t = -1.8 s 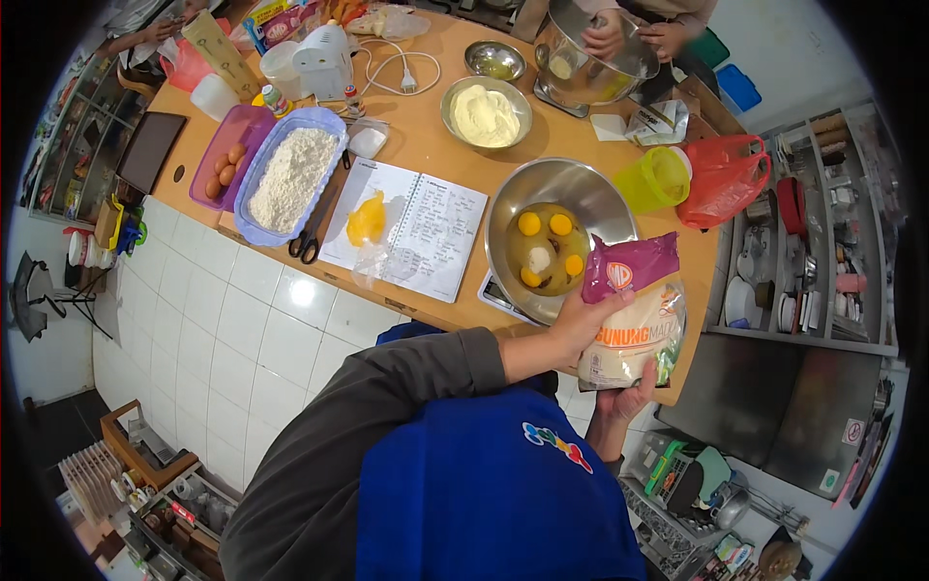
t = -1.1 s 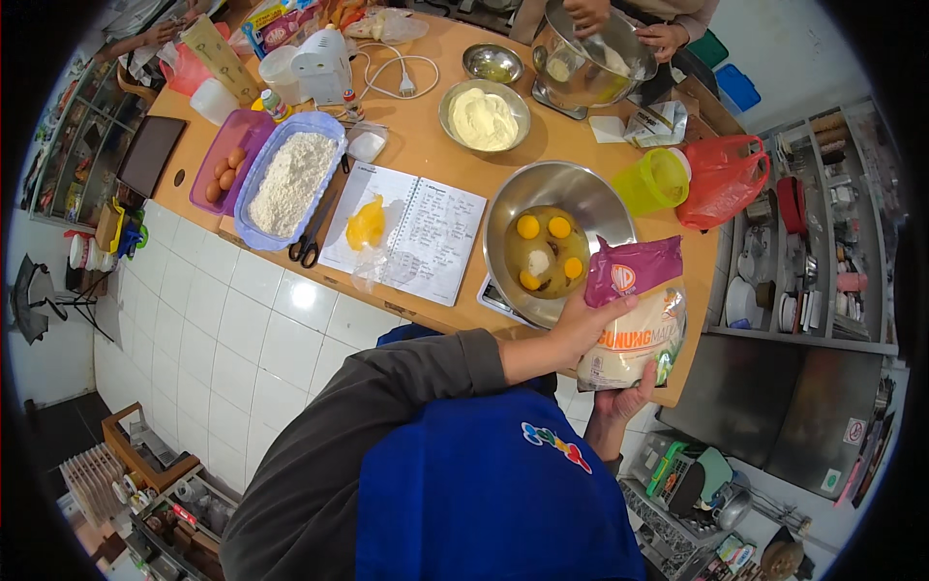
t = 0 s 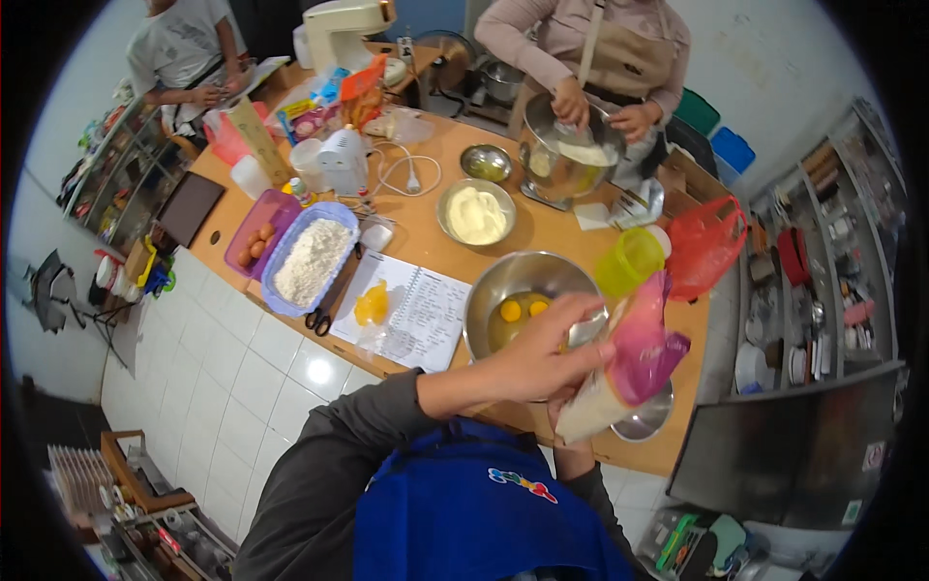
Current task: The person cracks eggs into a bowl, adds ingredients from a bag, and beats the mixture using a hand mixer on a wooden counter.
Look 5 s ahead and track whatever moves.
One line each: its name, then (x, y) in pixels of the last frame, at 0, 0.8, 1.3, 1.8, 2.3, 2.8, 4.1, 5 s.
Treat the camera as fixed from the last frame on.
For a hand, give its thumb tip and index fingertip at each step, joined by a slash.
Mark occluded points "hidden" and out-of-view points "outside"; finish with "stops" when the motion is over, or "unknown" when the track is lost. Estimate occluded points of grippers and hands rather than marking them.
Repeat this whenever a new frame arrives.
sugar bag with magenta top: (621, 366) (592, 439) (595, 457) (515, 434) (280, 300) (186, 266) (210, 252) (263, 218)
left hand: (602, 354)/(604, 294) (617, 423)/(621, 399) (604, 449)/(612, 435) (499, 419)/(496, 410) (246, 290)/(237, 281) (149, 253)/(149, 275) (182, 236)/(181, 256) (244, 193)/(238, 204)
right hand: (604, 374)/(580, 351) (566, 401)/(528, 425) (557, 417)/(519, 442) (487, 386)/(449, 417) (400, 357)/(362, 380) (384, 334)/(388, 332) (342, 312)/(344, 312) (340, 315)/(343, 316)

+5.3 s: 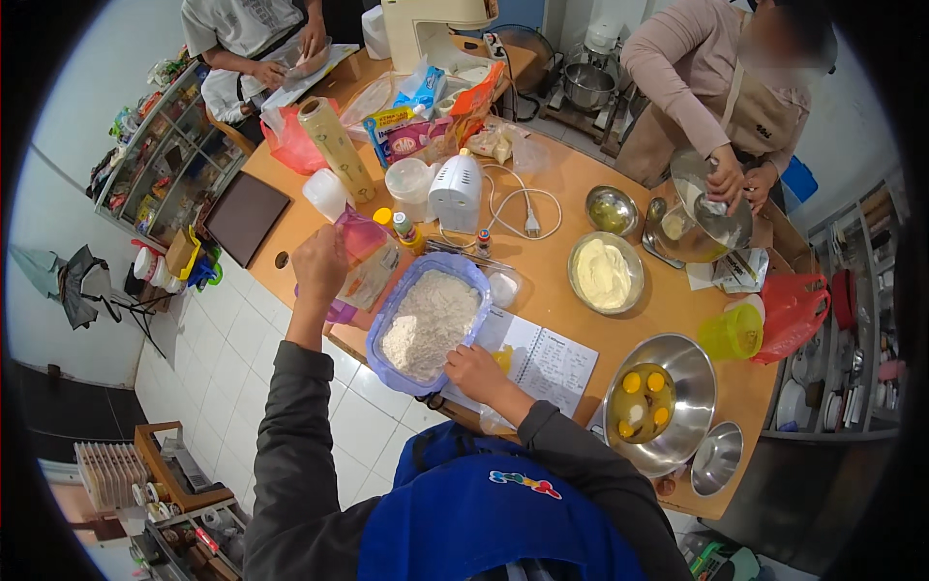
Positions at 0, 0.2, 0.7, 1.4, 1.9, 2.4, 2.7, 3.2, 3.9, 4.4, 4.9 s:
small clear bag of yellow paste: (502, 362) (502, 362) (502, 362) (502, 362) (502, 362) (502, 362) (502, 362) (502, 362) (495, 371) (490, 360) (491, 427)
left hand: (344, 229)/(335, 242) (353, 233)/(344, 243) (362, 248)/(352, 260) (369, 266)/(343, 252) (363, 273)/(324, 246) (355, 275)/(314, 253) (363, 296)/(322, 281) (418, 355)/(394, 339) (489, 378)/(475, 358) (488, 369)/(478, 350) (498, 409)/(500, 410)
right hand: (454, 374)/(455, 375) (455, 374)/(456, 374) (455, 374)/(457, 375) (456, 374)/(456, 372) (451, 376)/(443, 363) (444, 415)/(445, 409) (461, 431)/(466, 430) (504, 452)/(509, 451) (533, 453)/(532, 447) (532, 456)/(537, 445) (521, 439)/(527, 419)

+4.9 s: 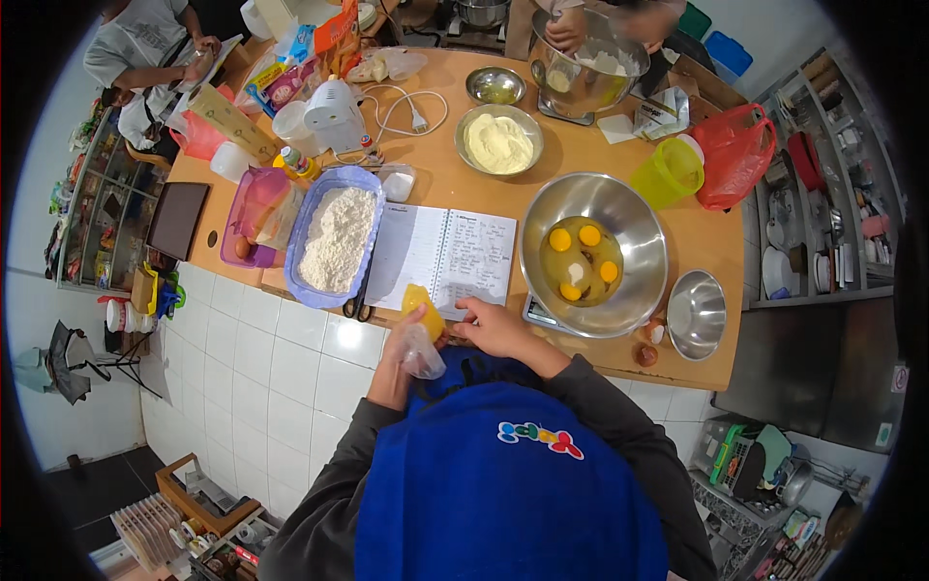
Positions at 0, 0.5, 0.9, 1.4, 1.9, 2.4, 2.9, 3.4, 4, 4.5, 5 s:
small clear bag of yellow paste: (421, 322) (456, 310) (602, 304) (701, 314) (713, 300) (699, 294) (673, 299) (683, 305) (650, 296) (644, 288) (632, 286)
left hand: (421, 300)/(429, 304) (472, 319)/(460, 293) (583, 328)/(584, 264) (529, 346)/(543, 327) (542, 342)/(558, 318) (546, 354)/(555, 318) (549, 354)/(555, 317) (545, 352)/(556, 319) (596, 354)/(592, 337) (647, 303)/(645, 294) (628, 278)/(639, 280)
right hand: (454, 326)/(459, 307) (452, 312)/(452, 304) (589, 306)/(589, 272) (711, 295)/(700, 275) (737, 273)/(715, 259) (715, 270)/(700, 255) (656, 294)/(662, 267) (682, 293)/(671, 262) (632, 302)/(635, 280) (632, 292)/(636, 280) (633, 287)/(633, 275)

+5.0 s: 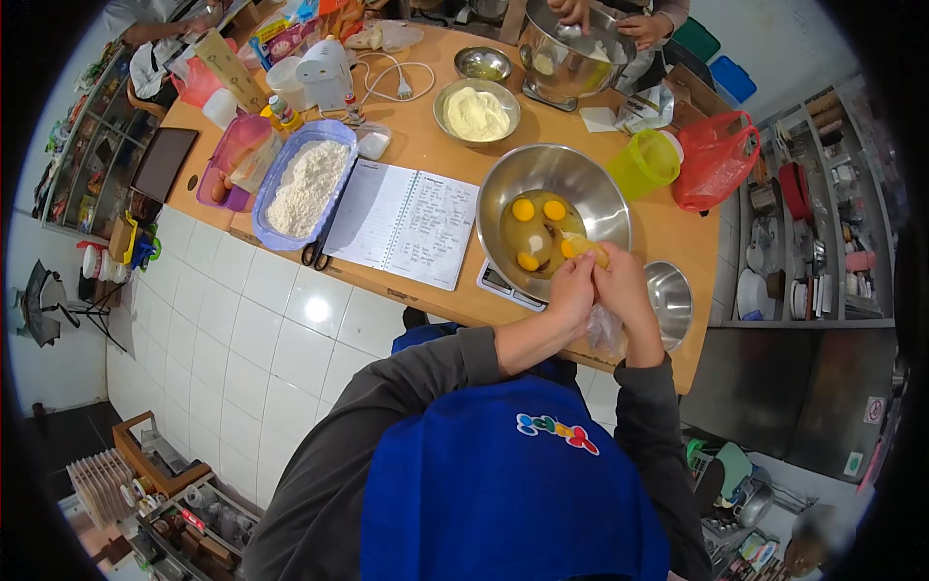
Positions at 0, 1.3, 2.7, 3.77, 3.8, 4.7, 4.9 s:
small clear bag of yellow paste: (591, 260) (578, 251) (600, 229) (575, 187) stops
left hand: (587, 252)/(600, 257) (570, 239)/(577, 241) (567, 235)/(570, 215) (550, 206)/(552, 196) (551, 206)/(554, 196) (549, 209)/(553, 184) (547, 207)/(548, 183)
right hand: (591, 261)/(593, 250) (583, 241)/(588, 243) (587, 181)/(587, 205) (573, 204)/(577, 178) stops

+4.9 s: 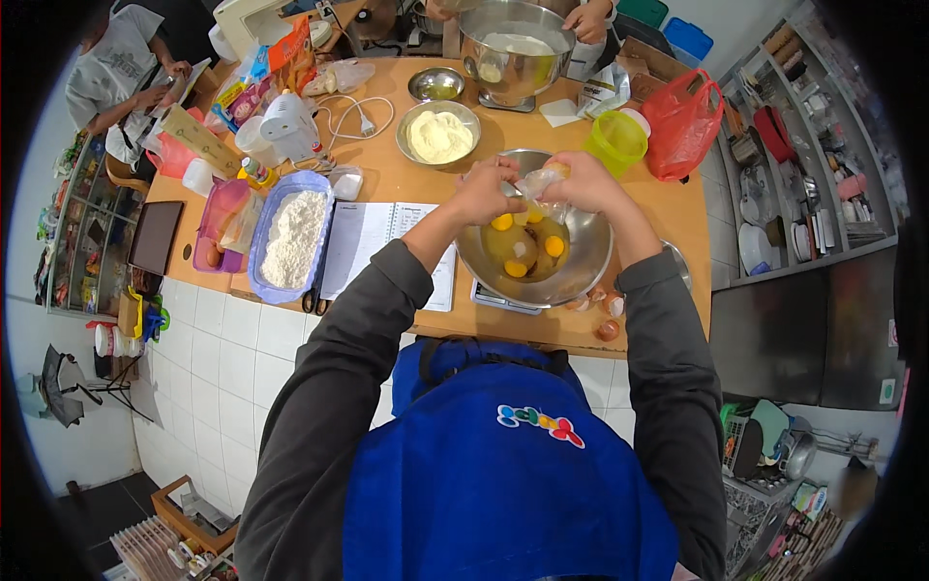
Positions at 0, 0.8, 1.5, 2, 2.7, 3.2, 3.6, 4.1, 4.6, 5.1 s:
left hand: (523, 212)/(519, 188) (514, 215)/(512, 189) (515, 226)/(513, 194) (548, 232)/(545, 176) (559, 204)/(557, 185) (555, 205)/(556, 194) (541, 210)/(538, 191) (544, 214)/(547, 189) (543, 219)/(538, 178) (532, 210)/(523, 185)
right hand: (543, 200)/(546, 175) (538, 206)/(543, 181) (536, 200)/(542, 178) (542, 198)/(549, 179) (548, 188)/(554, 172) (544, 193)/(549, 166) (544, 185)/(554, 162) (548, 185)/(560, 167) (544, 181)/(556, 150) (545, 178)/(556, 154)

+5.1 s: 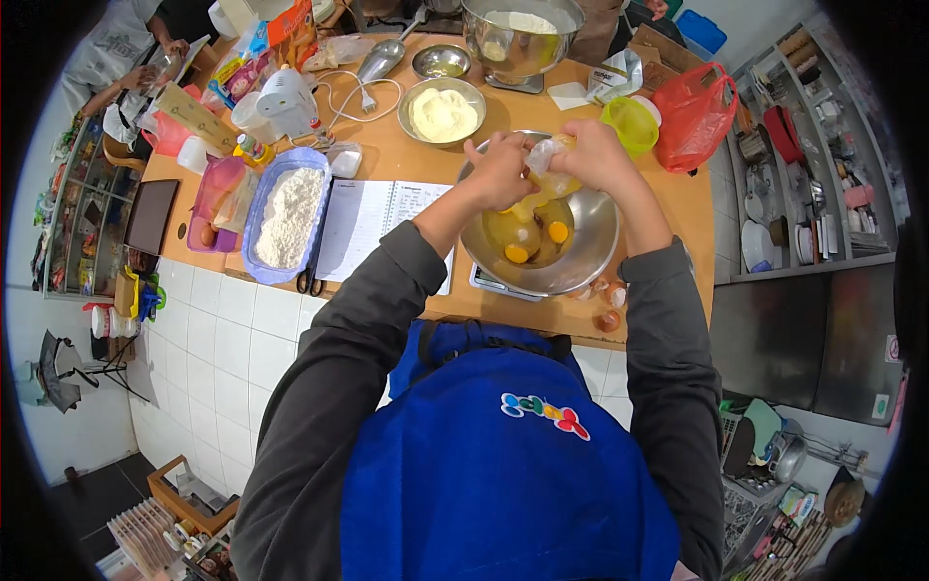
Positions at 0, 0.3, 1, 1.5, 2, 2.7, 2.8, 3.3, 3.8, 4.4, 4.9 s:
small clear bag of yellow paste: (552, 166) (556, 166) (545, 167) (535, 174) (545, 173) (540, 172) (540, 172) (536, 176) (538, 178) (546, 176) (557, 176)
left hand: (537, 194)/(529, 168) (536, 193)/(526, 187) (537, 201)/(533, 169) (533, 212)/(528, 167) (538, 209)/(533, 163) (508, 196)/(509, 183) (508, 197)/(509, 184) (522, 208)/(518, 164) (516, 196)/(518, 169) (500, 182)/(497, 163) (508, 187)/(504, 168)
right hand: (553, 162)/(565, 138) (557, 160)/(571, 136) (549, 170)/(558, 145) (537, 177)/(544, 153) (544, 175)/(551, 151) (545, 175)/(552, 156) (544, 177)/(550, 157) (539, 176)/(545, 157) (544, 177)/(552, 158) (548, 176)/(559, 159) (560, 178)/(571, 160)

